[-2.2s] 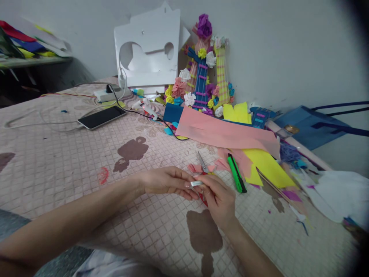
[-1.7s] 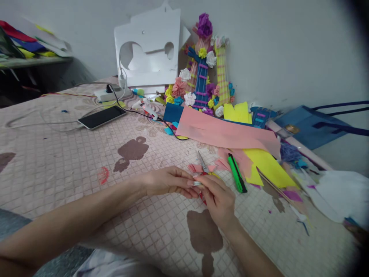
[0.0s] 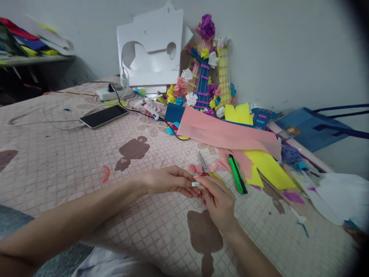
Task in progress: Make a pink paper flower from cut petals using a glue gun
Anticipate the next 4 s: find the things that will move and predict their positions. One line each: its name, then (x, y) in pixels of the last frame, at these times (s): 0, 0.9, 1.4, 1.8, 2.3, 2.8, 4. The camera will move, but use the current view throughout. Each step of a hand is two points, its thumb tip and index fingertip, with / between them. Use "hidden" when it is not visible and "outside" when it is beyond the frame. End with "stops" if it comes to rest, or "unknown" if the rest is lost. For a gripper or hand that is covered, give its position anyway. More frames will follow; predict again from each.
left hand: (194, 187)/(203, 189) (194, 192)/(200, 195) (197, 190)/(201, 194) (193, 197)/(201, 194) (198, 189)/(201, 194) (192, 189)/(200, 193) (197, 190)/(203, 196)

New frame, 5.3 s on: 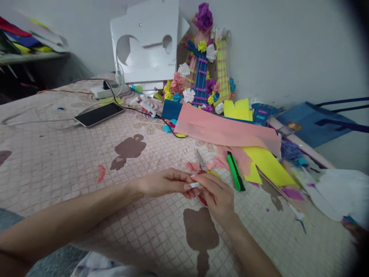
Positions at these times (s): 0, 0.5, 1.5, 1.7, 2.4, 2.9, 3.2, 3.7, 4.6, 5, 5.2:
small white spool: (194, 185) (194, 185) (191, 183) (193, 185) (192, 184) (194, 184) (194, 185) (193, 179) (188, 178) (189, 184) (188, 185)
left hand: (194, 189)/(198, 193) (192, 187)/(199, 190) (191, 193)/(195, 193) (194, 191)/(197, 193) (191, 193)/(199, 195) (194, 190)/(198, 194) (193, 188)/(198, 193) (192, 185)/(193, 176) (182, 175)/(185, 177) (191, 174)/(186, 179) (191, 176)/(186, 180)
right hand: (203, 185)/(192, 177) (201, 184)/(192, 179) (199, 184)/(192, 178) (199, 186)/(191, 178) (201, 184)/(192, 178) (202, 184)/(192, 178) (202, 184)/(191, 178) (200, 182)/(196, 175) (195, 181)/(191, 176) stops

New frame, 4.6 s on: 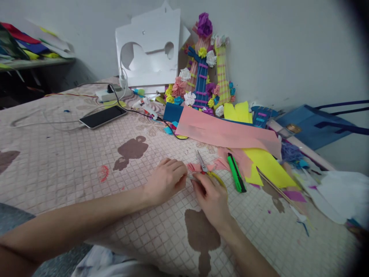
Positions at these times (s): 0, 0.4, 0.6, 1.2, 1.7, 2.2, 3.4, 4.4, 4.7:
small white spool: (190, 178) (190, 183) (190, 185) (192, 184) (195, 180) (204, 186) (221, 205) (224, 179) (228, 179)
left hand: (183, 175)/(186, 177) (192, 174)/(187, 178) (192, 175)/(187, 179) (192, 175)/(193, 174) (192, 179)/(196, 176) (191, 178)/(205, 170) (200, 171)/(195, 165) (192, 166)/(189, 167) (190, 165)/(189, 164)
right hand: (196, 181)/(192, 176) (195, 178)/(194, 180) (195, 180)/(193, 179) (198, 177)/(195, 171) (194, 183)/(192, 170) (207, 173)/(203, 174) (218, 191)/(216, 194) (235, 169)/(231, 169) (235, 168)/(232, 169)

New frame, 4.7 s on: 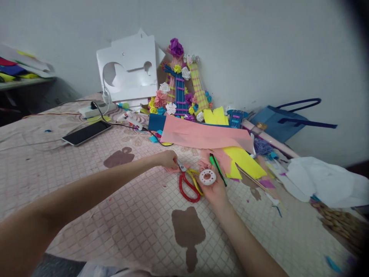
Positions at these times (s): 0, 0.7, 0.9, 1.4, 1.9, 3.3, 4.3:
small white spool: (208, 177) (182, 185) (179, 180) (182, 180) (169, 189) (166, 191) (169, 195)
folded pink paper strip: (174, 168) (173, 160) (174, 159) (169, 171) (165, 171) (171, 169) (168, 175)
left hand: (175, 169)/(174, 169) (172, 163)/(166, 165) (171, 162)/(166, 164) (160, 169)/(160, 172) (160, 170)/(162, 172) (165, 171)/(163, 173) (165, 180)/(166, 179)
right hand: (212, 166)/(210, 168) (183, 173)/(182, 176) (179, 168)/(178, 171) (183, 170)/(181, 171) (167, 177)/(166, 180) (165, 180)/(165, 182) (165, 182)/(166, 186)

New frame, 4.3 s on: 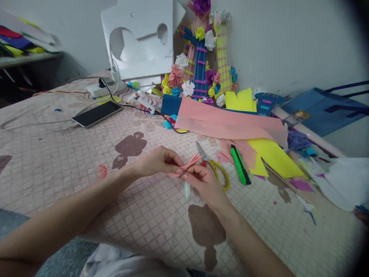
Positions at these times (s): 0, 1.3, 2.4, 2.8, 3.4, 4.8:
small white spool: (187, 191) (187, 182) (197, 174) (199, 178) (196, 173) (194, 174)
folded pink paper strip: (186, 167) (187, 163) (190, 160) (189, 162) (189, 161) (193, 161)
left hand: (184, 174)/(183, 172) (185, 165)/(183, 166) (201, 159)/(196, 159) (200, 163)/(198, 163) (190, 163)/(197, 162) (194, 162)/(194, 163)
right hand: (183, 175)/(184, 179) (185, 175)/(183, 166) (203, 164)/(197, 160) (204, 168)/(197, 167) (200, 164)/(196, 165) (200, 163)/(197, 156)

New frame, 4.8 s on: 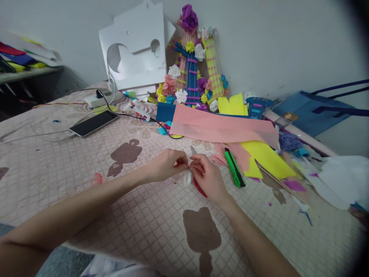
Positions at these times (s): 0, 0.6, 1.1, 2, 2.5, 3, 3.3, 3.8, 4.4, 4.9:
small white spool: (187, 178) (185, 179) (188, 167) (189, 161) (189, 173) (187, 179) (188, 180) (182, 166) (185, 169) (187, 167)
folded pink paper strip: (186, 165) (184, 166) (184, 159) (180, 152) (183, 163) (179, 171) (185, 169) (188, 159) stops
left hand: (186, 166)/(187, 168) (185, 169)/(185, 172) (182, 159)/(182, 162) (181, 149)/(176, 157) (186, 160)/(181, 167) (185, 164)/(184, 165) (182, 170)/(186, 171) (179, 163)/(182, 163) stops
right hand: (193, 167)/(190, 161) (193, 170)/(189, 160) (196, 166)/(197, 165) (191, 169)/(190, 166) (195, 166)/(190, 161) (192, 170)/(186, 170) (193, 170)/(189, 171) (186, 173)/(186, 171) (181, 176)/(185, 167) (184, 173)/(186, 175)

